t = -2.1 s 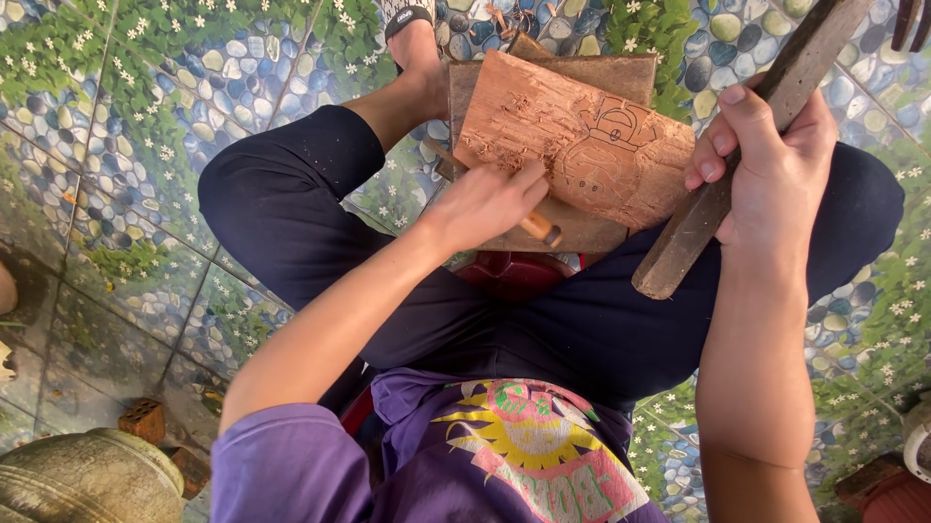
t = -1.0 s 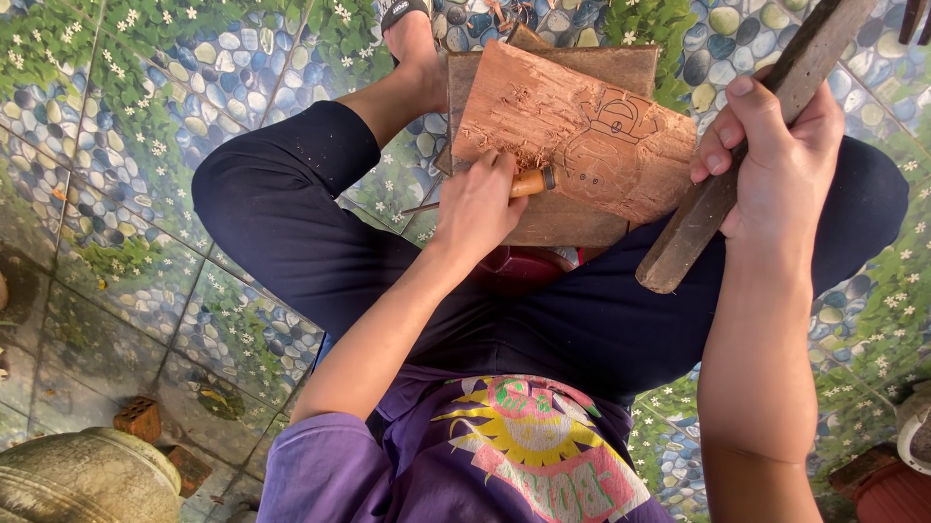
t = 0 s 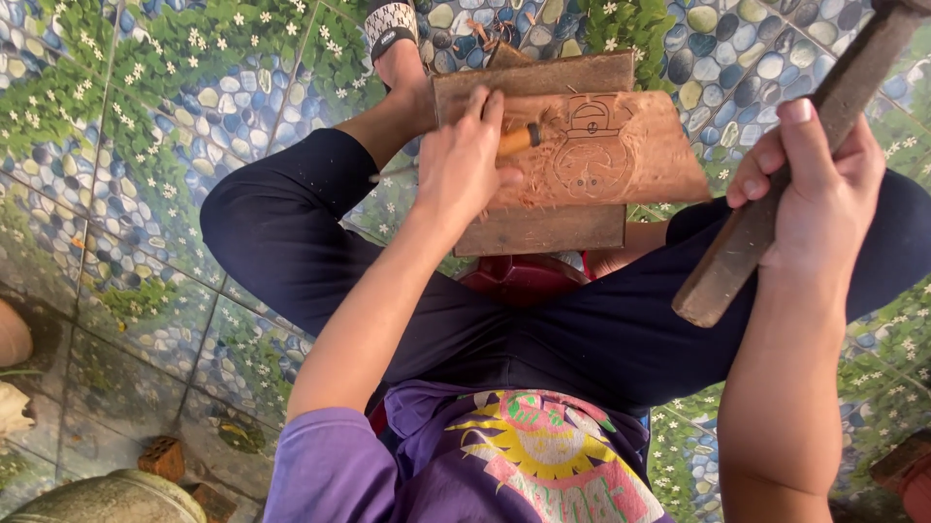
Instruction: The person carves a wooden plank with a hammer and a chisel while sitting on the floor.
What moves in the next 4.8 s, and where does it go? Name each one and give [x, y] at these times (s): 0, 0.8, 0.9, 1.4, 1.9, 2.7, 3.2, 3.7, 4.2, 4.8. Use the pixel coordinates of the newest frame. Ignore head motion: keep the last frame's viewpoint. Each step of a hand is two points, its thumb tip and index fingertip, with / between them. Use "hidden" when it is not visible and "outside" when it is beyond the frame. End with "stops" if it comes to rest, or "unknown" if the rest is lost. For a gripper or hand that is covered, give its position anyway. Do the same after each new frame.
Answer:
chisel with orange wooden handle: [458, 154] [542, 100] [537, 102] [642, 198] [598, 220] [601, 231] [568, 231] [566, 235] [564, 231] [576, 222]
claw hammer with dark wooden handle: [800, 153] [835, 193] [841, 209] [838, 285] [830, 300] [750, 386] [727, 386] [717, 386] [705, 389] [688, 358]
left hand: [519, 177]/[494, 92] [531, 48]/[560, 76] [517, 53]/[556, 78] [707, 220]/[693, 211] [670, 221]/[616, 236] [644, 240]/[622, 250] [621, 228]/[590, 249] [618, 233]/[587, 250] [617, 236]/[588, 253] [624, 226]/[593, 243]
right hand: [788, 102]/[786, 136] [841, 140]/[828, 164] [851, 154]/[841, 175] [880, 207]/[864, 217] [885, 222]/[861, 227] [701, 365]/[712, 369] [677, 367]/[687, 368] [667, 369]/[678, 372] [661, 371]/[671, 378] [642, 352]/[660, 373]

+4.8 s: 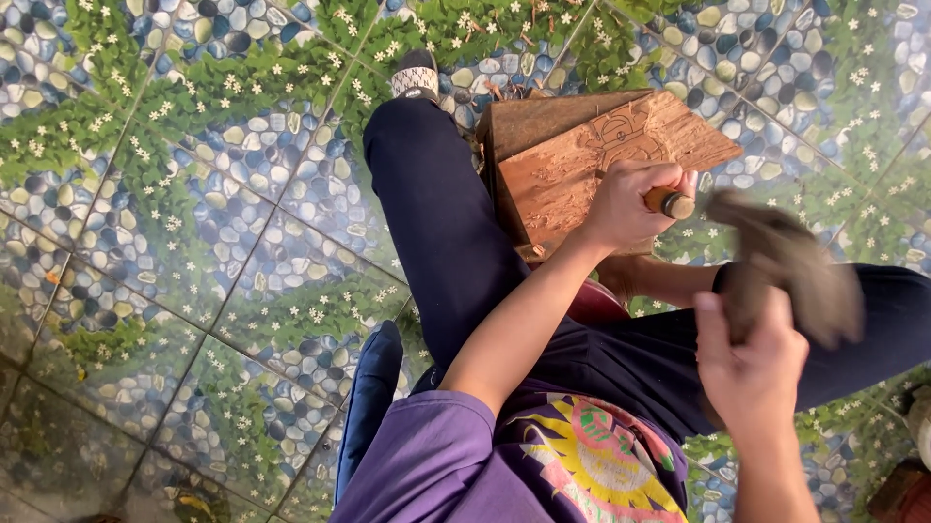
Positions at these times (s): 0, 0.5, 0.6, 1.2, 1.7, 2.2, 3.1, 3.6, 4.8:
chisel with orange wooden handle: [643, 189] [647, 176] [657, 173] [659, 176] [658, 164] [658, 165] [669, 166] [692, 153] [547, 115]
claw hammer with dark wooden handle: [754, 302] [780, 318] [752, 287] [750, 289] [759, 273] [751, 276] [774, 288] [755, 192] [741, 138]
left hand: [688, 187]/[659, 206] [702, 181]/[685, 192] [699, 176]/[691, 184] [707, 177]/[699, 174] [705, 167]/[695, 169] [703, 162]/[689, 168] [708, 172]/[705, 170] [740, 150]/[725, 154] [557, 89]/[543, 125]
right hand: [711, 302]/[726, 325] [725, 302]/[732, 330] [717, 289]/[745, 309] [727, 272]/[740, 294] [730, 265]/[729, 289] [728, 273]/[724, 294] [798, 209]/[777, 227] [758, 115]/[738, 130] [728, 120]/[720, 126]

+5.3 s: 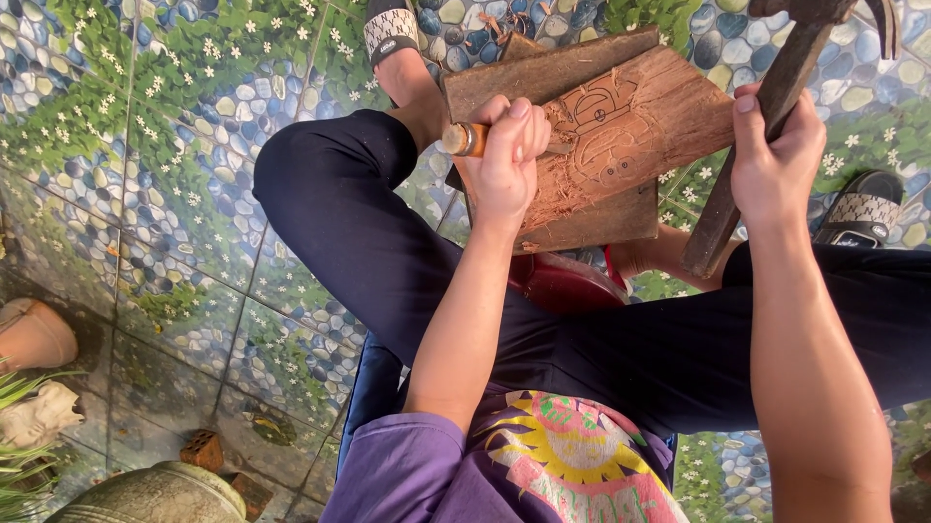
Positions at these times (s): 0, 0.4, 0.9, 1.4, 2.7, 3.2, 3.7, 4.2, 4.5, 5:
chisel with orange wooden handle: [506, 144] [532, 173] [539, 228] [539, 229] [528, 182] [498, 137] [493, 149] [494, 131] [490, 128] [519, 126]
claw hammer with dark wooden handle: [762, 123] [761, 126] [622, 351] [592, 400] [588, 383] [826, 147] [813, 134] [790, 141] [789, 150] [783, 171]
left hand: [527, 107]/[508, 153] [568, 146]/[535, 190] [580, 199]/[539, 234] [573, 198]/[535, 241] [530, 151]/[505, 197] [513, 98]/[492, 145] [517, 115]/[493, 162] [497, 91]/[490, 141] [495, 86]/[488, 138] [524, 84]/[523, 139]
right hand: [745, 95]/[740, 100] [745, 100]/[740, 100] [615, 360]/[636, 335] [592, 382]/[592, 376] [595, 381]/[583, 372] [793, 115]/[799, 149] [794, 92]/[769, 95] [767, 106]/[748, 101] [763, 115]/[747, 109] [756, 138]/[735, 136]

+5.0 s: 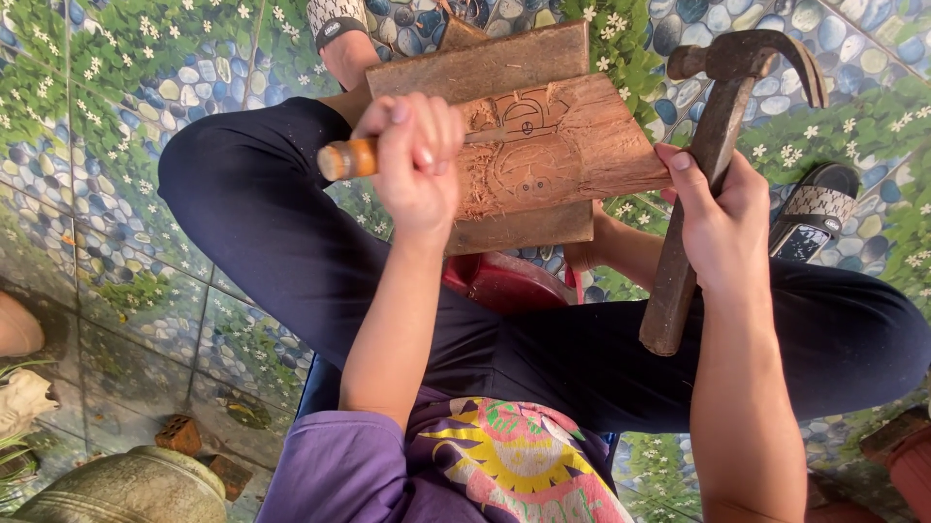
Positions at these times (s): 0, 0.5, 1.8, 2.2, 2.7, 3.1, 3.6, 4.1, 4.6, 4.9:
carved reddish wooden plank: [535, 148] [504, 154] [515, 150] [534, 108] [480, 104] [475, 53] [464, 113] [498, 136] stops
chisel with orange wooden handle: [415, 148] [516, 170] [433, 186] [408, 183] [400, 187] [408, 152] [379, 195] [461, 260] [409, 203] [420, 201]
claw hammer with dark wooden handle: [703, 186] [683, 197] [682, 194] [775, 179] [808, 221] [764, 222] [666, 214] [592, 153] [637, 149] [620, 168]
left hand: [414, 105]/[422, 161] [569, 149]/[539, 201] [501, 231]/[506, 109] [507, 213]/[423, 71] [504, 194]/[339, 83] [505, 141]/[375, 37] [464, 162]/[379, 104] [512, 242]/[445, 181] [469, 204]/[460, 125] [485, 203]/[473, 131]
right hand: [675, 152]/[661, 146] [659, 160]/[648, 166] [659, 154]/[649, 163] [763, 143]/[754, 145] [806, 182]/[796, 176] [759, 175]/[736, 176] [641, 176]/[634, 181] [553, 123]/[552, 126] [600, 118]/[601, 114] [584, 157]/[587, 145]

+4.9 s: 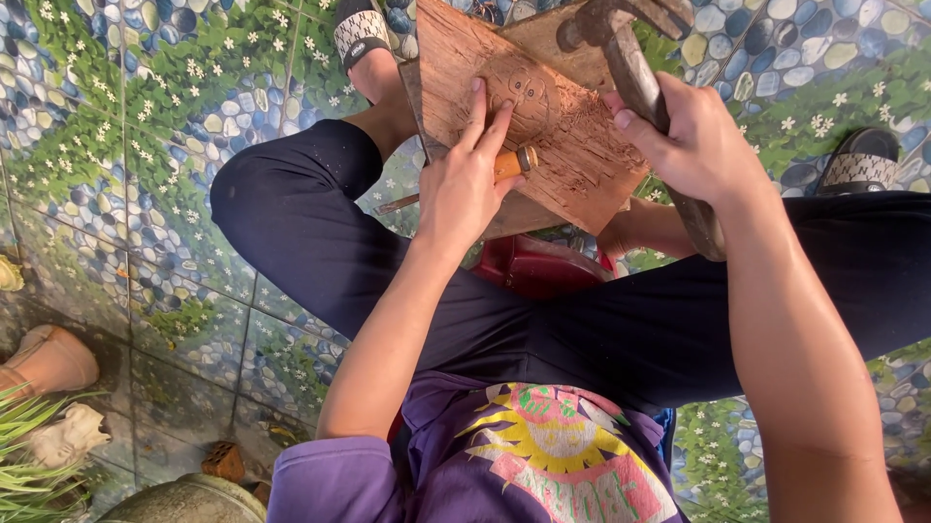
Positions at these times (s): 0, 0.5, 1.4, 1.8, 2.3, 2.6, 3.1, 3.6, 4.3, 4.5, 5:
carved reddish wooden plank: [527, 113] [526, 112] [530, 124] [518, 131] [514, 130] [517, 133] [522, 133] stops
chisel with orange wooden handle: [458, 183] [460, 184] [456, 197] [467, 199] [466, 199] [471, 198] [473, 199] [473, 201] [481, 199] [477, 200] [472, 200]
claw hammer with dark wooden handle: [658, 123] [648, 123] [729, 131] [692, 199] [670, 199] [657, 201] [683, 181] [660, 197] [675, 221] [683, 236] [682, 242]
left hand: [521, 181]/[507, 109] [514, 182]/[507, 107] [523, 200]/[500, 117] [489, 187]/[498, 117] [511, 205]/[497, 122] [488, 191]/[500, 116] stops
right hand: [620, 116]/[621, 107] [606, 114]/[606, 104] [690, 107]/[691, 126] [649, 153]/[670, 176] [627, 168]/[651, 178] [617, 169]/[648, 176] [649, 160]/[681, 175] [621, 161]/[655, 168] [637, 191]/[670, 194] [644, 197]/[677, 200] [650, 209]/[685, 220]

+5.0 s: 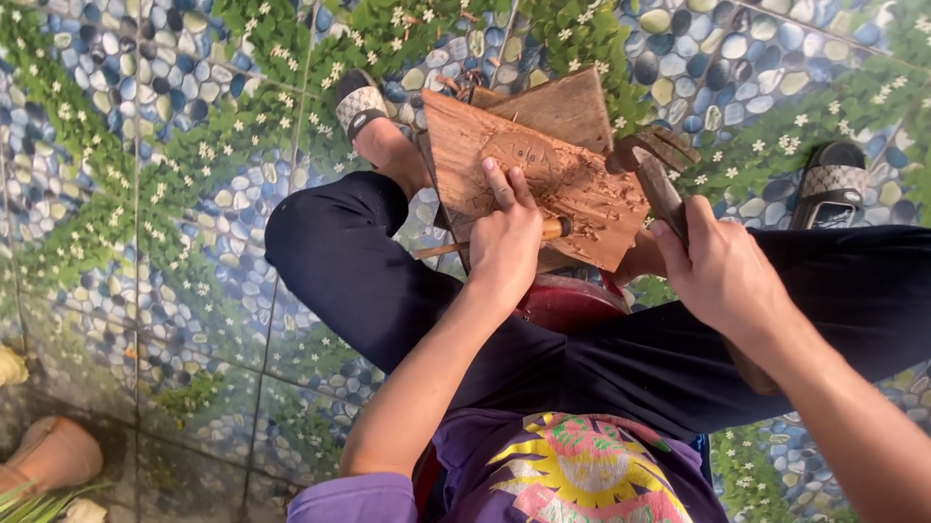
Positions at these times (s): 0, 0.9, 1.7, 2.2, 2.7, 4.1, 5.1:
chisel with orange wooden handle: [493, 240] [492, 243] [483, 243] [459, 182] [489, 190] [503, 184] [519, 176]
claw hammer with dark wooden handle: [698, 259] [670, 290] [688, 235] [694, 222] [706, 219] [685, 211] [642, 120]
left hand: [504, 231]/[517, 167] [503, 232]/[519, 167] [545, 244]/[524, 168] [419, 130]/[446, 182] [431, 158]/[478, 172] [478, 149]/[506, 163] [531, 146]/[533, 170]
right hand: [663, 232]/[697, 238] [648, 299]/[671, 291] [673, 198]/[675, 192] [681, 186]/[675, 182] [688, 181]/[691, 196] [656, 179]/[657, 183] [596, 145]/[646, 115]

